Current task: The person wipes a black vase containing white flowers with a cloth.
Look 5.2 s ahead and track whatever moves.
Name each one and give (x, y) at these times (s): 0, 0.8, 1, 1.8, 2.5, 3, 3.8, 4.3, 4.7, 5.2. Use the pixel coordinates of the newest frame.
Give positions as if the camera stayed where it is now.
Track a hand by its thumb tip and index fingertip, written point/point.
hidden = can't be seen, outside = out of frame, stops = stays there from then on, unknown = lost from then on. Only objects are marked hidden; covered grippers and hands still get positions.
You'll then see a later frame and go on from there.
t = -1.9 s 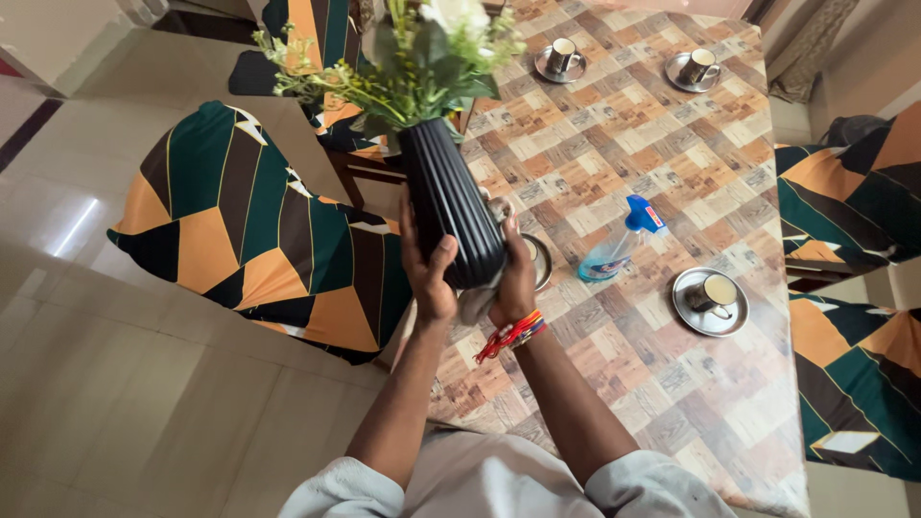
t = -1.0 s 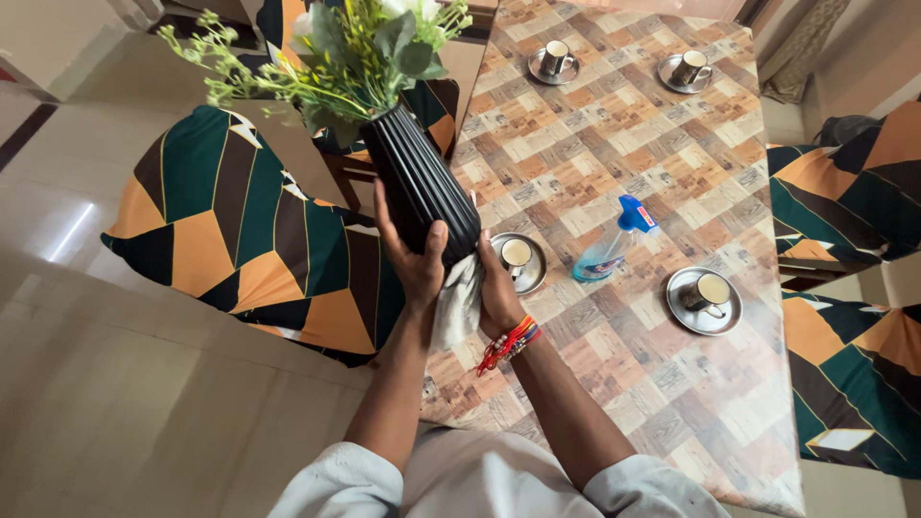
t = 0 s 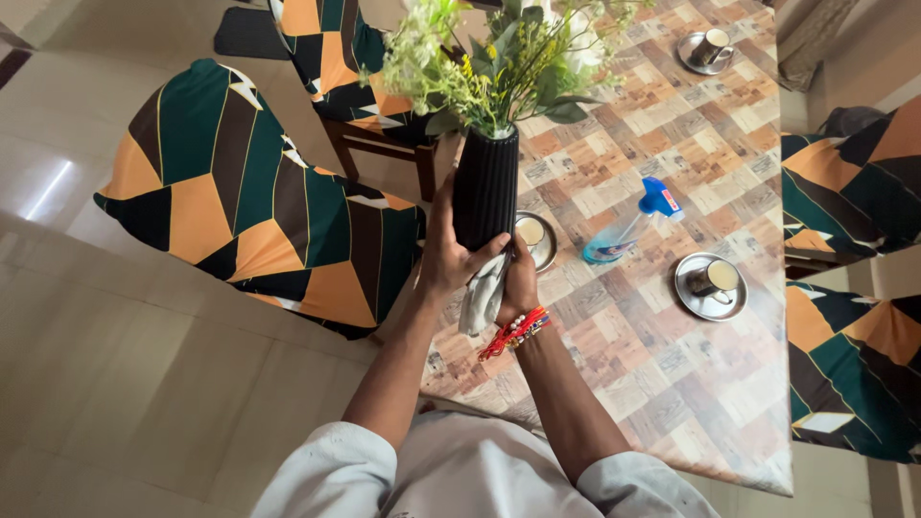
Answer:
black ribbed vase with white flowers: (486, 190) (519, 229) (518, 230) (528, 257) (577, 236) (614, 234) (640, 360) (623, 346) (614, 333) (632, 363)
white cloth with orange stripe: (484, 292) (468, 328) (471, 327) (447, 318) (600, 266) (596, 260) (646, 394) (609, 385) stops
left hand: (506, 237)/(451, 171) (508, 276)/(471, 206) (509, 275)/(467, 203) (480, 286)/(489, 205) (549, 257)/(581, 204) (579, 253)/(628, 215) (608, 366)/(661, 331) (596, 331)/(657, 309) (588, 325)/(642, 308) (607, 363)/(658, 339)
right hand: (516, 228)/(478, 220) (512, 256)/(496, 236) (514, 258)/(500, 234) (511, 280)/(508, 257) (593, 272)/(615, 254) (587, 265)/(635, 269) (651, 398)/(689, 402) (620, 386)/(638, 377) (606, 364)/(623, 365) (624, 388)/(649, 391)

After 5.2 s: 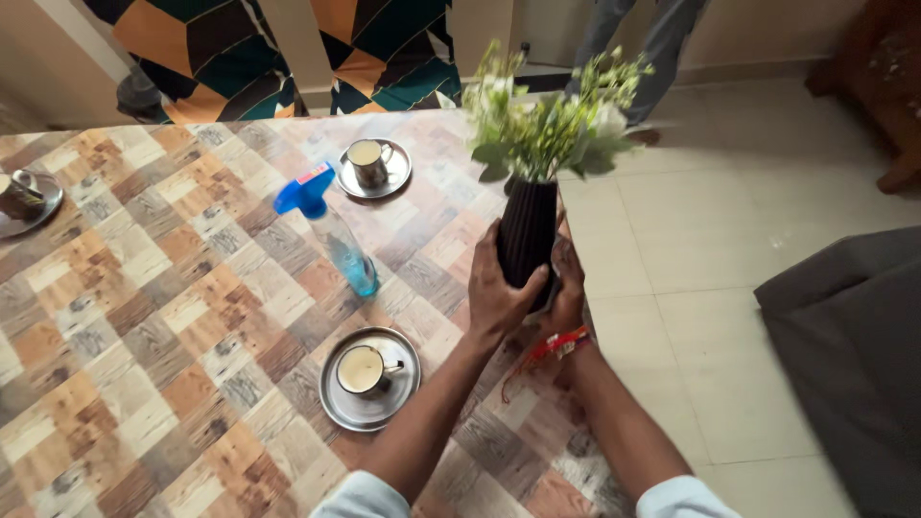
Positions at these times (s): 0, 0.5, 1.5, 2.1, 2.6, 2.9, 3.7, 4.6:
black ribbed vase with white flowers: (528, 242) (531, 282) (501, 295) (496, 302) (501, 303) (495, 303) (496, 304) (495, 289)
white cloth with orange stripe: (557, 259) (560, 296) (531, 304) (509, 306) (519, 301) (498, 318) (523, 304) (522, 293)
left hand: (544, 268)/(494, 218) (542, 321)/(496, 260) (516, 327)/(472, 281) (516, 331)/(474, 283) (514, 333)/(476, 285) (512, 328)/(476, 284) (513, 337)/(468, 287) (512, 321)/(468, 273)
right hand: (561, 245)/(550, 220) (562, 290)/(551, 267) (543, 307)/(532, 276) (517, 332)/(530, 287) (525, 328)/(533, 285) (505, 355)/(508, 304) (527, 327)/(534, 284) (521, 317)/(534, 273)

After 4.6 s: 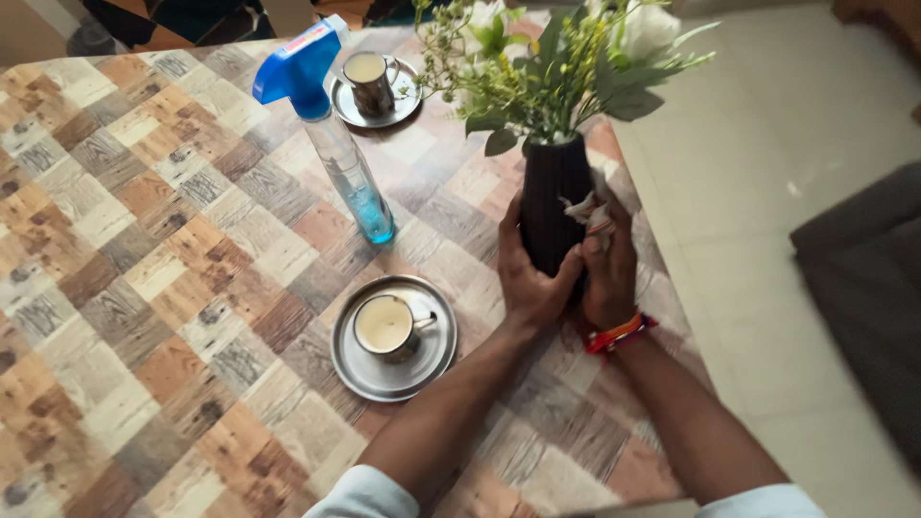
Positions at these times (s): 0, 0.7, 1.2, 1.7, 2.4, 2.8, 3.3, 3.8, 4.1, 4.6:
black ribbed vase with white flowers: (555, 210) (541, 210) (552, 210) (570, 221) (546, 220) (553, 213) (541, 217) (558, 216) (580, 232) (551, 217)
white cloth with orange stripe: (591, 213) (563, 213) (585, 205) (592, 219) (566, 208) (580, 212) (565, 220) (579, 226) (608, 224) (562, 223)
left hand: (579, 249)/(519, 194) (562, 255)/(507, 207) (578, 252)/(518, 200) (589, 267)/(532, 206) (566, 249)/(523, 206) (578, 245)/(546, 197) (559, 242)/(514, 197) (580, 268)/(557, 212) (595, 284)/(580, 223) (585, 258)/(539, 201)
right hand: (595, 241)/(602, 190) (580, 254)/(577, 197) (599, 246)/(599, 186) (606, 249)/(612, 184) (582, 255)/(580, 196) (609, 219)/(594, 187) (588, 246)/(573, 208) (597, 237)/(579, 201) (616, 230)/(614, 195) (594, 235)/(572, 198)

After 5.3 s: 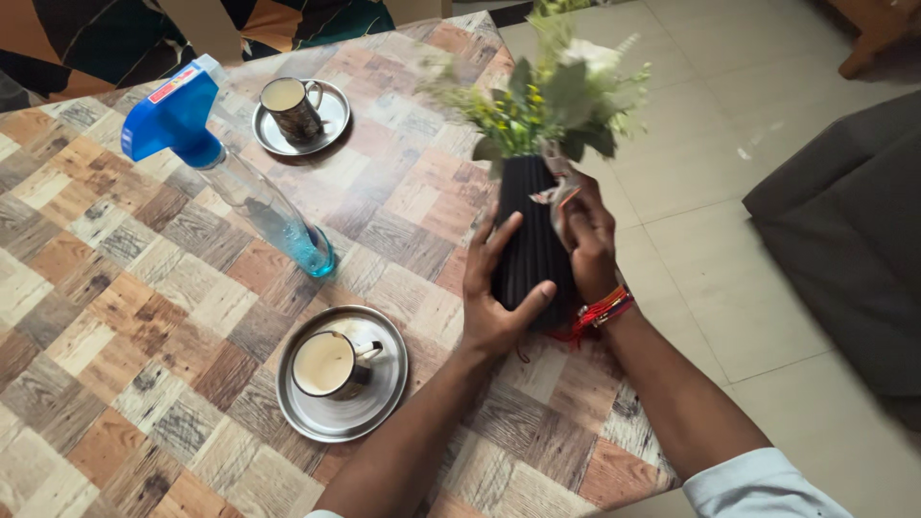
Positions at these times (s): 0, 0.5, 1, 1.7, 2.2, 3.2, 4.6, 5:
black ribbed vase with white flowers: (531, 239) (466, 216) (532, 234) (448, 219) (488, 218) (472, 191) (500, 207) (521, 224)
white cloth with orange stripe: (558, 194) (477, 230) (567, 212) (476, 217) (532, 216) (521, 214) (511, 199) (547, 181)
left hand: (552, 288)/(516, 217) (473, 247)/(438, 204) (548, 288)/(517, 221) (463, 242)/(422, 203) (511, 258)/(462, 206) (510, 246)/(435, 197) (510, 262)/(469, 208) (535, 272)/(490, 207)
right hand: (573, 207)/(566, 171) (500, 282)/(478, 247) (570, 205)/(539, 176) (502, 276)/(480, 221) (534, 219)/(510, 195) (533, 235)/(533, 193) (515, 251)/(501, 203) (543, 225)/(545, 172)

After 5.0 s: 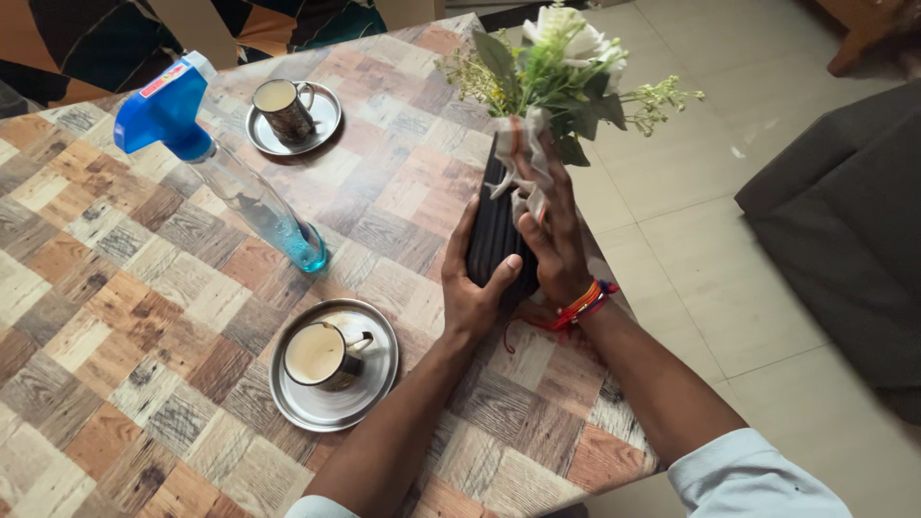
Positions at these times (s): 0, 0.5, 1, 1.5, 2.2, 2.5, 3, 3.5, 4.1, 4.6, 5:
black ribbed vase with white flowers: (502, 213) (451, 191) (493, 201) (448, 198) (486, 200) (463, 196) (465, 192) (436, 191) (431, 187) (425, 187) (436, 187)
white cloth with orange stripe: (525, 170) (457, 217) (531, 177) (489, 201) (503, 183) (471, 210) (514, 223) (508, 260) (517, 245) (509, 248) (513, 262)
left hand: (517, 261)/(473, 199) (442, 238)/(427, 202) (484, 254)/(457, 196) (440, 238)/(419, 196) (502, 243)/(457, 193) (476, 240)/(445, 205) (486, 242)/(426, 197) (465, 229)/(397, 200) (491, 229)/(394, 205) (481, 222)/(390, 203) (494, 230)/(400, 200)
right hand: (522, 213)/(523, 161) (463, 279)/(449, 226) (536, 214)/(532, 179) (488, 244)/(489, 192) (513, 230)/(506, 181) (489, 256)/(469, 216) (518, 214)/(500, 195) (498, 218)/(506, 233) (506, 233)/(509, 235) (493, 247)/(490, 227) (514, 221)/(495, 219)

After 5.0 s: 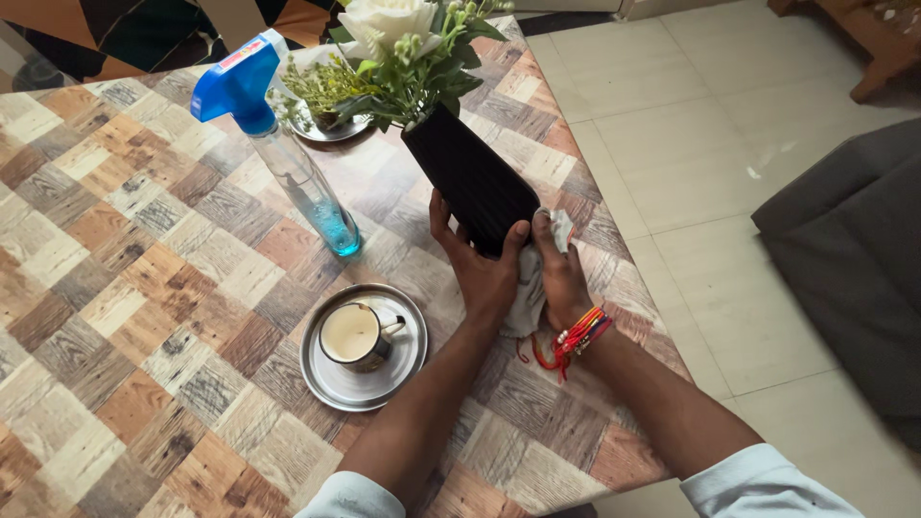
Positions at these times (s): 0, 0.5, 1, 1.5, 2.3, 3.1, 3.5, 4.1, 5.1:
black ribbed vase with white flowers: (469, 180) (467, 182) (463, 183) (496, 191) (521, 206) (535, 215) (539, 218) (555, 223) (510, 200)
white cloth with orange stripe: (538, 259) (550, 249) (545, 240) (542, 220) (567, 225) (581, 215) (583, 214) (602, 220) (510, 221)
left hand: (525, 226)/(435, 191) (524, 226)/(435, 193) (517, 223)/(430, 193) (519, 239)/(460, 186) (522, 247)/(483, 189) (536, 256)/(504, 188) (534, 257)/(506, 190) (551, 267)/(524, 195) (502, 248)/(473, 191)
right hand: (544, 218)/(523, 217) (538, 225)/(538, 227) (532, 228)/(535, 227) (537, 239)/(533, 194) (547, 229)/(550, 203) (557, 218)/(571, 160) (554, 228)/(579, 176) (576, 214)/(590, 191) (506, 259)/(497, 217)

